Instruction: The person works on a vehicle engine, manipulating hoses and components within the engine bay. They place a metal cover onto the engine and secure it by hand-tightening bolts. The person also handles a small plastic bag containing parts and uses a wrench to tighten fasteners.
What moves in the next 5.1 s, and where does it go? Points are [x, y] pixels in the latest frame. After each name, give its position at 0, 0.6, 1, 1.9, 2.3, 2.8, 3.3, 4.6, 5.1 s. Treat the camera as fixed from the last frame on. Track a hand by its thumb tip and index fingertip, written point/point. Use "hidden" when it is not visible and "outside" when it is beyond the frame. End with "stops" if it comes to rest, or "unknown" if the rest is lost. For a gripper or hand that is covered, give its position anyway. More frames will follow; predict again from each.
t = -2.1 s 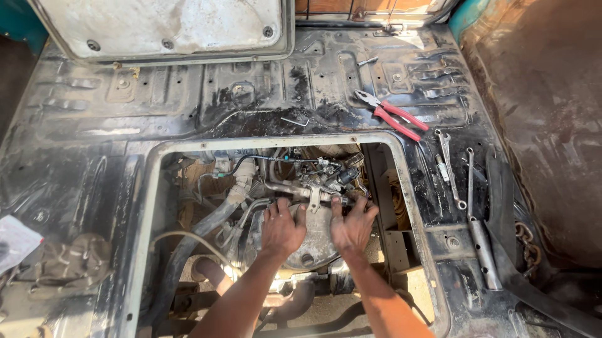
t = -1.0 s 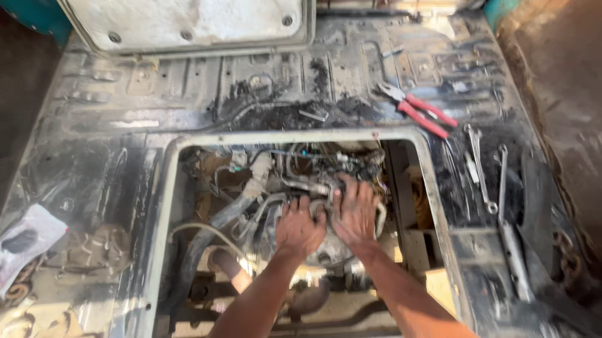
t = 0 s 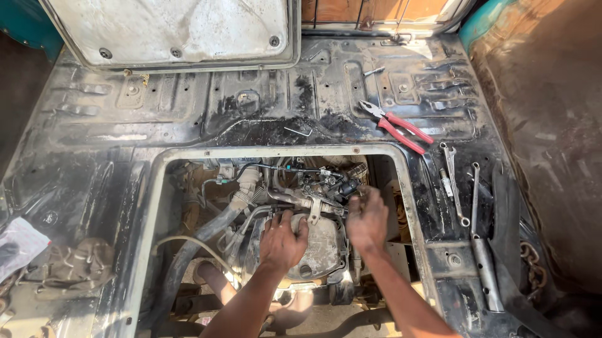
grey metal engine cover: [311, 246] [311, 237] [303, 233] [286, 242] [279, 255] [278, 253] [282, 256] [282, 259] [275, 260]
left hand: [304, 222]/[288, 212] [302, 217]/[283, 213] [291, 215]/[283, 215] [192, 250]/[197, 235] [165, 279]/[169, 251] [168, 271]/[165, 257] stops
right hand: [354, 198]/[362, 190] [330, 210]/[342, 198] [327, 216]/[338, 195] [276, 254]/[330, 211] [269, 252]/[326, 211] [274, 253]/[330, 216] [275, 252]/[330, 222] [276, 250]/[329, 228] [275, 220]/[313, 185]

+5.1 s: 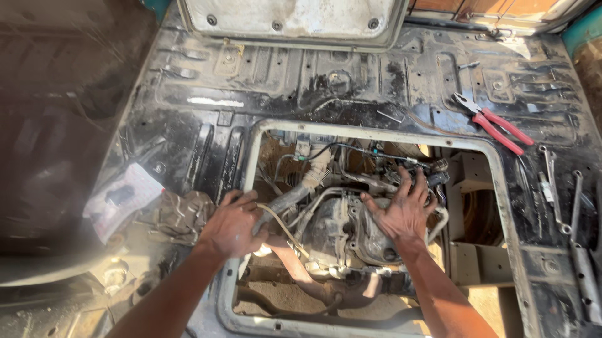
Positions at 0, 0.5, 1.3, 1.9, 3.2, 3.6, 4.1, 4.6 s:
grey metal engine cover: [384, 229] [379, 231] [281, 245] stops
small plastic bag of parts: [122, 198] [122, 198] [122, 198] [122, 198] [122, 198] [122, 198] [122, 193] [117, 183]
handful of steel bolts: [186, 212] [186, 212] [161, 222] [156, 223] [141, 214] [144, 171] [155, 201] [150, 196]
left hand: [264, 229]/[256, 217] [265, 233]/[260, 214] [261, 238]/[260, 211] [259, 233]/[252, 208] [260, 233]/[258, 210] [255, 240]/[258, 206] [257, 237]/[258, 205] [256, 239]/[261, 209]
right hand: [362, 197]/[403, 168] [357, 199]/[392, 172] [144, 227]/[149, 213] [163, 221]/[147, 215] [123, 223]/[125, 216] [134, 148]/[129, 162] [126, 206]/[150, 200] [118, 182]/[115, 194]

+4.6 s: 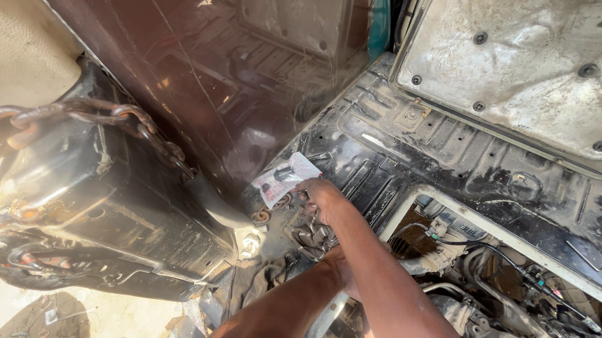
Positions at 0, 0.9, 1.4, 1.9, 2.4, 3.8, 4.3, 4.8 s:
small plastic bag of parts: [286, 177] [350, 136] stops
handful of steel bolts: [309, 205] [307, 200] [425, 256] outside outside outside outside outside
left hand: [378, 304]/[393, 277] [391, 299]/[392, 269] [386, 309]/[388, 278] [400, 312]/[398, 278] outside outside outside outside
right hand: [299, 183]/[292, 190] [309, 206]/[307, 198] [423, 252]/[421, 259] outside outside outside outside outside

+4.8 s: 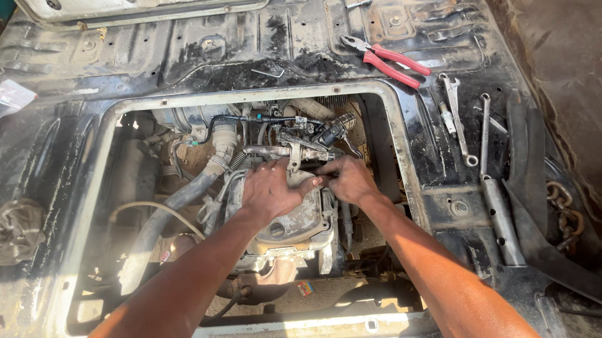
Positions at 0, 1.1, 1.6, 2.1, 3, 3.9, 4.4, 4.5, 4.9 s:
handful of steel bolts: [325, 178] [322, 179] hidden hidden [327, 210] [326, 225] stops
right hand: [327, 186]/[321, 173] [321, 182]/[324, 182] [323, 183]/[324, 181] [326, 186]/[322, 180] [326, 205]/[323, 207] [320, 230]/[327, 226] [324, 233]/[324, 224] [323, 233]/[327, 223] [326, 235]/[333, 232]

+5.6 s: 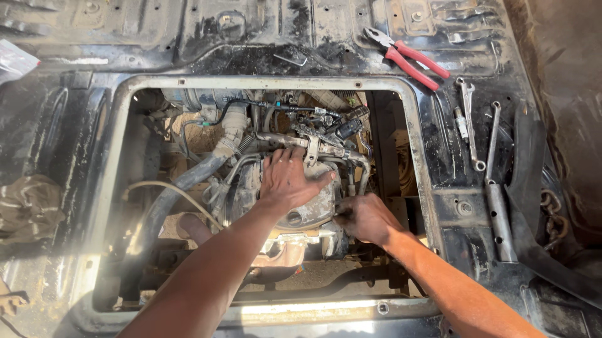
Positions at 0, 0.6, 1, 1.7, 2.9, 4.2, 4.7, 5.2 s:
handful of steel bolts: [340, 215] [249, 199] [242, 203] [252, 200] [255, 192] [261, 161] stops
left hand: [332, 179]/[300, 151] [244, 230]/[247, 215] [241, 229]/[241, 219] [149, 199]/[138, 196] [146, 196]/[141, 194] [147, 192]/[135, 196] [149, 190]/[141, 186] [146, 190]/[137, 190]
right hand: [337, 221]/[338, 214] [266, 206]/[247, 202] [272, 217]/[250, 201] [265, 216]/[250, 195] [268, 217]/[272, 212] [272, 172]/[280, 179] [267, 170]/[278, 175] [266, 168]/[276, 172]

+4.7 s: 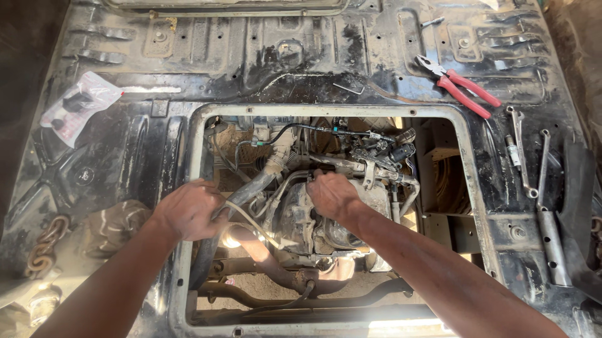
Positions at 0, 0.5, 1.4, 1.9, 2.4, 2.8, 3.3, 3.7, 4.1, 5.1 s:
single steel bolt: [433, 22] [433, 22] [433, 22] [433, 22] [433, 22] [421, 8] [411, 15] [402, 149] [391, 184] [382, 177]
left hand: [229, 214]/[218, 209] [224, 213]/[215, 213] [221, 212]/[221, 208] [232, 206]/[237, 179] [333, 62]/[316, 45] [331, 69]/[318, 54] [327, 69]/[315, 55] [332, 89]/[323, 77] [385, 201]/[381, 173] [387, 198]/[383, 177]
right hand: [322, 190]/[330, 193] [321, 188]/[328, 191] [331, 160]/[335, 162] [366, 90]/[372, 68] [366, 88]/[368, 68] [412, 4]/outside outside [421, 136]/[424, 127] [404, 189]/[409, 181] [407, 192]/[411, 183]

